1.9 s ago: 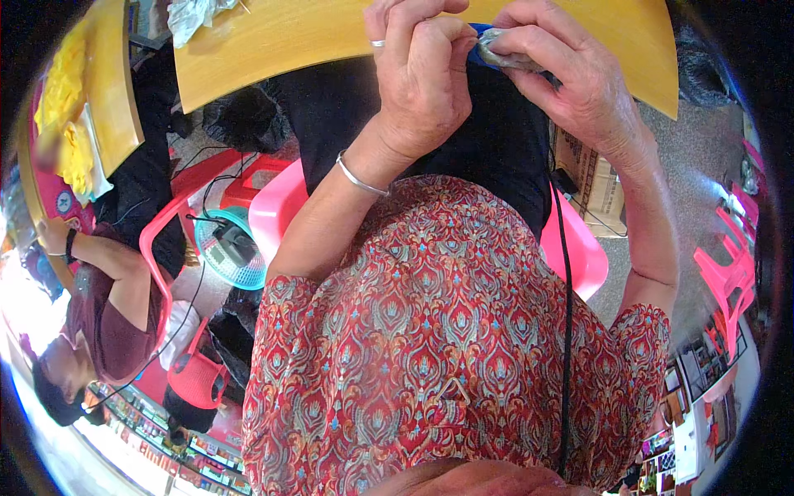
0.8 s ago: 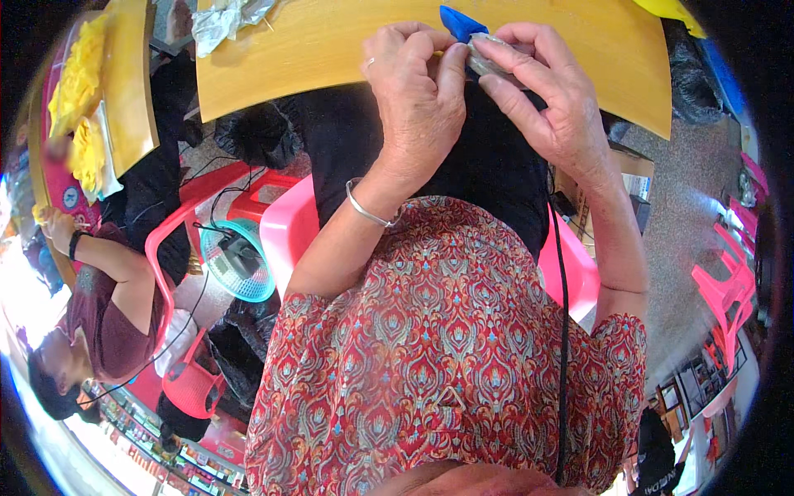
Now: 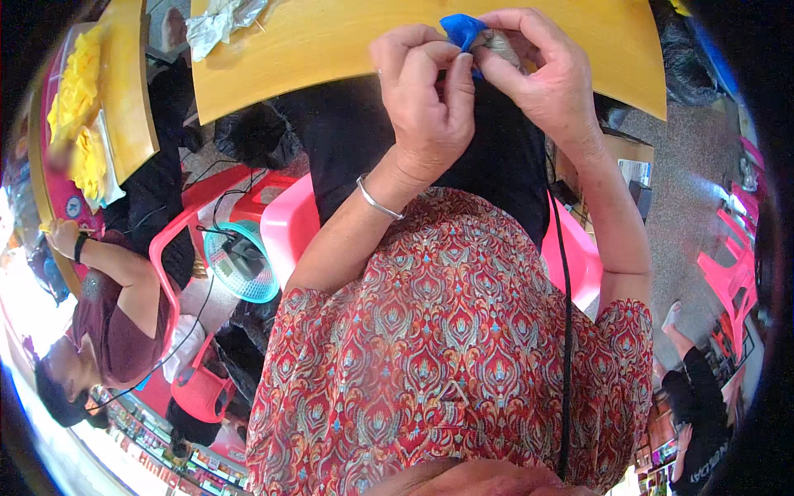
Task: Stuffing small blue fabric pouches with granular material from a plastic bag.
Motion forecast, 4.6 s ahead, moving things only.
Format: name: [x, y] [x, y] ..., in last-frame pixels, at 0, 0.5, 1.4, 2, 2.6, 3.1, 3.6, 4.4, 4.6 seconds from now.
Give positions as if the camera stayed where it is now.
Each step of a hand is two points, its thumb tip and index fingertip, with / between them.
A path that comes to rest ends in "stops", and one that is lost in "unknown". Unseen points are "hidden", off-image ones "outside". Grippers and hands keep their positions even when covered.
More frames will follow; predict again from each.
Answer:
blue fabric pouch: [463, 33] [434, 42] [424, 49] [439, 42] [429, 22] [426, 24] [439, 40] [438, 48] [445, 46]
small clear plastic bag of granules: [499, 47] [456, 36] [466, 72] hidden hidden hidden hidden [473, 55] [481, 59]
left hand: [462, 60]/[453, 51] [408, 22]/[444, 6] [413, 21]/[429, 7] [426, 23]/[436, 6] [415, 4]/outside [406, 5]/outside [435, 34]/[448, 5] [433, 46]/outside [444, 47]/outside
right hand: [481, 50]/[482, 18] [454, 46]/[459, 22] [465, 85]/[444, 51] [477, 75]/[467, 52] [461, 66]/[453, 41] [457, 54]/[435, 16] [465, 48]/[456, 23] [468, 39]/[456, 11] [461, 38]/[454, 8]

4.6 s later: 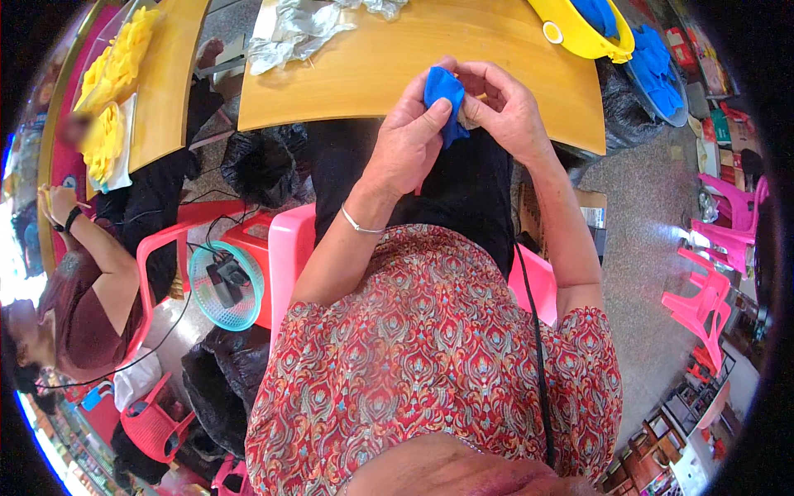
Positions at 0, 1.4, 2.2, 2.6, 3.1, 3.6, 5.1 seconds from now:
blue fabric pouch: [447, 102] [444, 118] [429, 114] [419, 106] [422, 100] [431, 97] [451, 109]
small clear plastic bag of granules: [469, 114] [460, 117] [447, 100] [432, 112] [436, 103] [444, 97] [459, 115]
left hand: [449, 99]/[450, 65] [428, 100]/[447, 90] [402, 94]/[430, 86] [391, 89]/[425, 74] [405, 87]/[431, 70] [426, 105]/[412, 100] [443, 116]/[432, 113]
right hand: [457, 98]/[455, 76] [454, 103]/[452, 79] [439, 103]/[448, 80] [437, 122]/[432, 102] [447, 113]/[430, 89] [447, 108]/[434, 85] [461, 108]/[459, 97]

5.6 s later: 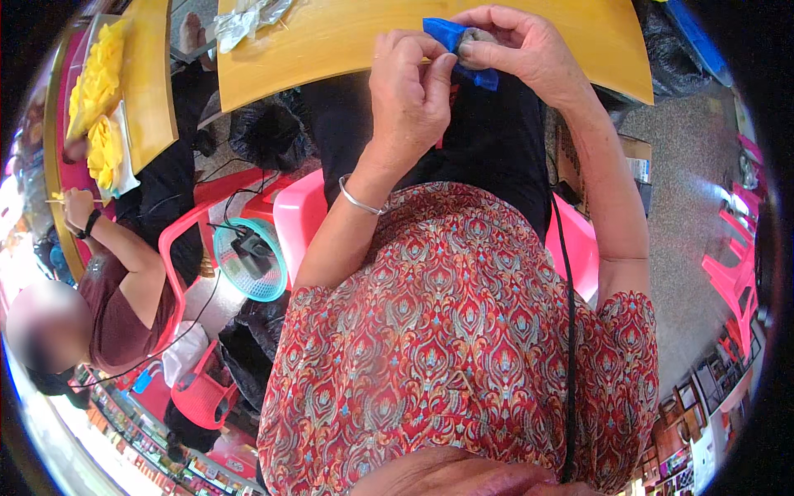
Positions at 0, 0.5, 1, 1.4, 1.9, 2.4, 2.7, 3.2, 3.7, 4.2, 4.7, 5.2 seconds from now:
blue fabric pouch: [457, 47] [463, 47] [444, 50] [425, 74] [448, 51] [426, 44] [423, 46] [425, 51] [440, 41] [438, 45] [449, 47] [451, 52]
small clear plastic bag of granules: [475, 47] [486, 39] [459, 31] [447, 66] [483, 49] [469, 59] [466, 54] [468, 65] [487, 60] [486, 64] [475, 44] [482, 53]
left hand: [448, 61]/[438, 58] [429, 31]/[408, 13] [418, 26]/[436, 26] [404, 37]/[438, 39] [472, 87]/[457, 57] [399, 43]/[429, 24] [402, 38]/[427, 24] [403, 32]/[404, 27] [447, 47]/[437, 19] [427, 25]/[423, 11] [424, 34]/[450, 26] [419, 39]/[457, 23]
right hand: [466, 47]/[456, 28] [474, 31]/[474, 24] [465, 38]/[471, 19] [462, 86]/[440, 46] [472, 69]/[466, 35] [489, 101]/[491, 67] [473, 69]/[464, 40] [470, 81]/[471, 54] [491, 79]/[486, 51] [481, 79]/[475, 46] [483, 51]/[472, 26] [484, 62]/[478, 44]

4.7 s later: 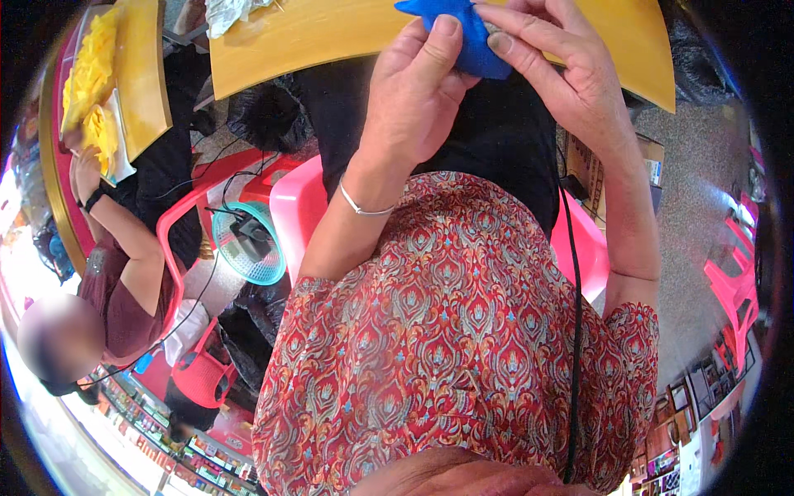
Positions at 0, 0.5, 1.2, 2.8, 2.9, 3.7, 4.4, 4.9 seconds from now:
blue fabric pouch: [464, 35] [467, 40] [465, 50] [468, 58] [470, 58] [474, 54] [460, 35] [455, 36]
small clear plastic bag of granules: [494, 33] [500, 43] [495, 55] [492, 54] [493, 55] [493, 44] [494, 34] [485, 27]
left hand: [437, 19]/[466, 10] [430, 24]/[474, 8] [428, 27]/[470, 10] [452, 32]/outside [456, 32]/outside [460, 32]/[465, 17] [423, 17]/[467, 12] [471, 49]/[470, 23]
right hand: [502, 42]/[492, 13] [502, 52]/[496, 32] [505, 64]/[490, 46] [499, 80]/[499, 59] [497, 81]/[499, 59] [491, 83]/[493, 44] [512, 71]/[505, 31] [503, 70]/[485, 40]

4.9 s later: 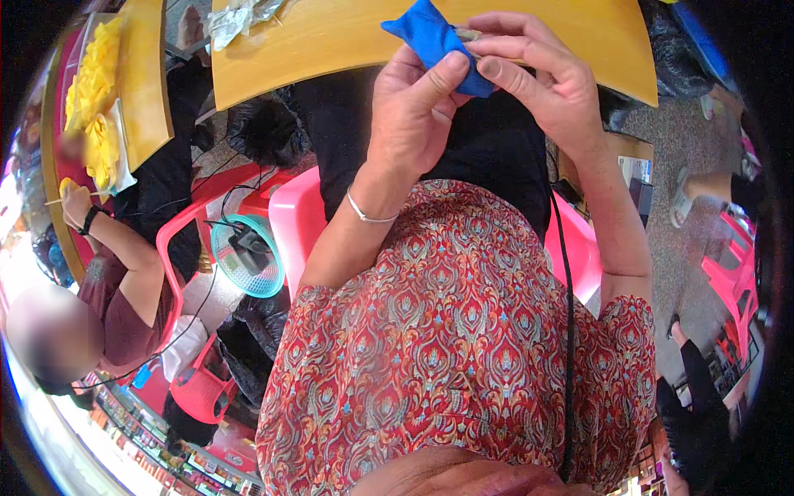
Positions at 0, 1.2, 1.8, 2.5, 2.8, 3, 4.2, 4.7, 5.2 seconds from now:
blue fabric pouch: [440, 47] [460, 54] [457, 68] [490, 89] [482, 62] [458, 56] [465, 57] [447, 42] [487, 59]
small clear plastic bag of granules: [468, 37] hidden hidden hidden hidden [474, 70] hidden hidden hidden
left hand: [455, 58]/[455, 35] [456, 58]/[475, 43] [483, 71]/[484, 63] [504, 94]/[512, 86] [469, 69]/[474, 66] [422, 48]/[443, 51] [419, 41]/[430, 32] [438, 51]/[444, 26] [484, 73]/[483, 53]
right hand: [485, 77]/[468, 50] [501, 76]/[488, 53] [493, 66]/[477, 62] [511, 47]/[496, 34] [523, 34]/[510, 25] [510, 43]/[501, 20] [492, 52]/[489, 47] [492, 47]/[485, 40] [496, 35]/[491, 34]

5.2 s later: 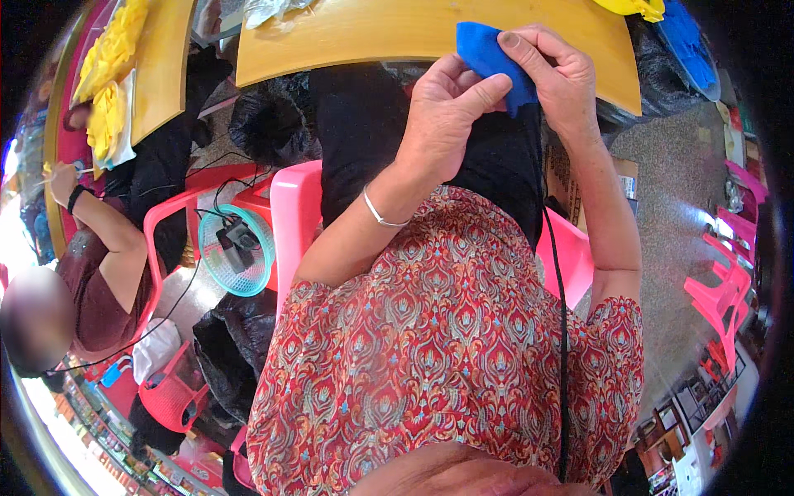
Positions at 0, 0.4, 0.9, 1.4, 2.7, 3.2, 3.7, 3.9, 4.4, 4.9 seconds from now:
blue fabric pouch: [496, 64] [500, 59] [505, 77] [492, 77] [483, 48] [481, 52] hidden hidden hidden hidden
left hand: [495, 72]/[494, 57] [487, 64]/[496, 60] [504, 89]/[507, 82] [460, 62]/[506, 87] [465, 38]/[471, 35] [462, 33]/[472, 33] [462, 39]/[466, 33] [465, 45]/[462, 27] [506, 88]/[489, 35] [516, 97]/[515, 41]
right hand: [507, 43]/[501, 44] [517, 34]/[510, 41] [511, 41]/[499, 41] [530, 65]/[494, 43] [513, 42]/[498, 41] [502, 60]/[495, 49] unknown

